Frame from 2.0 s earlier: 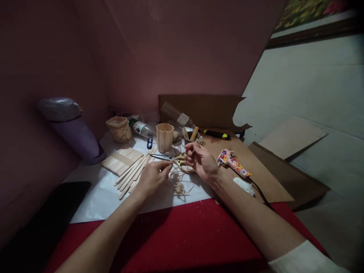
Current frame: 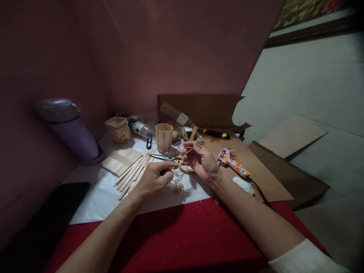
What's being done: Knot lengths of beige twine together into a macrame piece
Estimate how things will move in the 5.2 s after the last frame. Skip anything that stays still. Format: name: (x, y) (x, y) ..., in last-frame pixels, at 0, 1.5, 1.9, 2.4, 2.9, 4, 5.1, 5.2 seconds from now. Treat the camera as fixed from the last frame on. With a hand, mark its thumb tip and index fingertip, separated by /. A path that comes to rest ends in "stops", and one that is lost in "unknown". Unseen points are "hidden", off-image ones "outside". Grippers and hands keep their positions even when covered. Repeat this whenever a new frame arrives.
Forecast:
beige twine: (179, 174) (177, 177) (177, 177) (179, 176) (179, 177) (178, 182) (175, 183) (175, 182)
left hand: (170, 172)/(181, 166) (172, 158)/(175, 165) (173, 162)/(166, 171) (179, 167)/(182, 173) (173, 174)/(178, 175) (181, 175)/(181, 180) (168, 164)/(167, 170) (169, 165)/(171, 171)
right hand: (193, 142)/(186, 144) (187, 147)/(180, 152) (188, 146)/(180, 151) (190, 144)/(183, 147) (189, 145)/(181, 150) (185, 148)/(177, 153) (173, 168)/(169, 169) (172, 167)/(170, 169)

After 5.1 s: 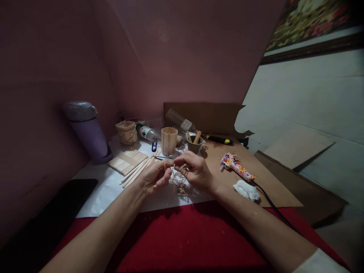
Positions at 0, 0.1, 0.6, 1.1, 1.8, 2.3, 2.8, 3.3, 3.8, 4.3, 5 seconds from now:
left hand: (173, 163)/(172, 168) (174, 163)/(175, 169) (172, 170)/(175, 169) (184, 171)/(183, 176) (184, 172)/(186, 171) (170, 153)/(173, 165) (170, 156)/(165, 166) (183, 168)/(181, 169) (175, 163)/(175, 165) (167, 159)/(168, 166) (167, 158)/(165, 158)
right hand: (178, 166)/(174, 166) (177, 165)/(175, 167) (185, 151)/(191, 156) (183, 152)/(183, 156) (185, 151)/(180, 152) (182, 153)/(176, 155) (187, 148)/(180, 154) (187, 148)/(180, 154) (183, 151)/(176, 159) (184, 151)/(173, 154) (185, 150)/(172, 153)

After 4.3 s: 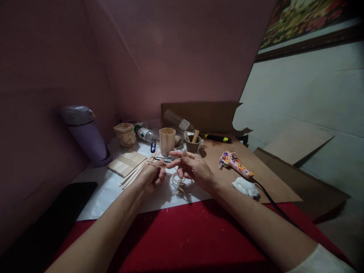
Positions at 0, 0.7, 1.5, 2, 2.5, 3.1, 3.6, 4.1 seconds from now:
left hand: (165, 159)/(167, 166) (165, 158)/(163, 159) (178, 171)/(184, 171) (173, 156)/(170, 164) (157, 150)/(151, 146) (180, 165)/(177, 171) (180, 167)/(179, 170) (172, 170)/(181, 166)
right hand: (181, 151)/(170, 154) (183, 150)/(170, 153) (178, 153)/(168, 157) (178, 152)/(173, 160) (181, 149)/(173, 156) (178, 153)/(168, 161) (177, 154)/(169, 161) (177, 154)/(171, 165)

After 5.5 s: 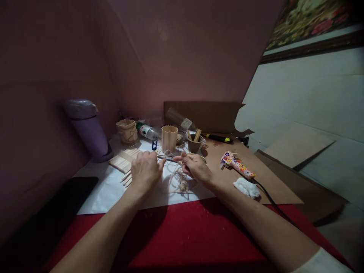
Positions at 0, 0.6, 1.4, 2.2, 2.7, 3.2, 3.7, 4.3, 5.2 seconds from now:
left hand: (164, 159)/(157, 162) (183, 167)/(180, 166) (184, 166)/(184, 170) (182, 160)/(180, 165) (177, 168)/(181, 165) (180, 165)/(183, 165) (183, 167)/(185, 171) (178, 166)/(180, 169) (175, 158)/(175, 161)
right hand: (181, 150)/(173, 160) (180, 151)/(169, 158) (180, 153)/(170, 172) (177, 155)/(177, 161) (179, 152)/(178, 159) (179, 153)/(174, 157) (180, 155)/(176, 158) (177, 157)/(175, 157) (178, 154)/(177, 161)

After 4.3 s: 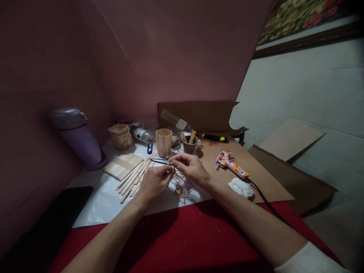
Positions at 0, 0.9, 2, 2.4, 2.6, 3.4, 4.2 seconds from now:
left hand: (173, 172)/(176, 174) (170, 164)/(170, 166) (174, 166)/(172, 167) (171, 167)/(171, 165) (170, 166)/(169, 165) (172, 167)/(171, 163) (168, 160)/(167, 165)
right hand: (171, 163)/(170, 162) (172, 161)/(172, 167) (174, 157)/(176, 162) (173, 160)/(177, 168) stops

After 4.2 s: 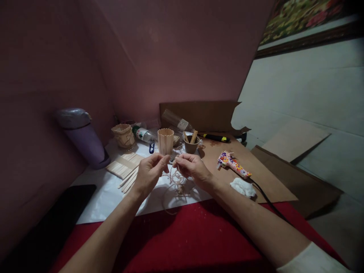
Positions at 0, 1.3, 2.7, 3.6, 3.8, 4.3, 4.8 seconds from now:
left hand: (170, 159)/(169, 164) (177, 162)/(174, 168) (174, 168)/(173, 169) (175, 165)/(171, 169) (176, 165)/(172, 169) (174, 161)/(169, 168) (167, 158)/(161, 164)
right hand: (176, 157)/(176, 167) (175, 158)/(174, 165) (173, 160)/(172, 167) (172, 161)/(171, 167) (172, 160)/(170, 166) (173, 158)/(168, 162) (169, 163)/(172, 170)

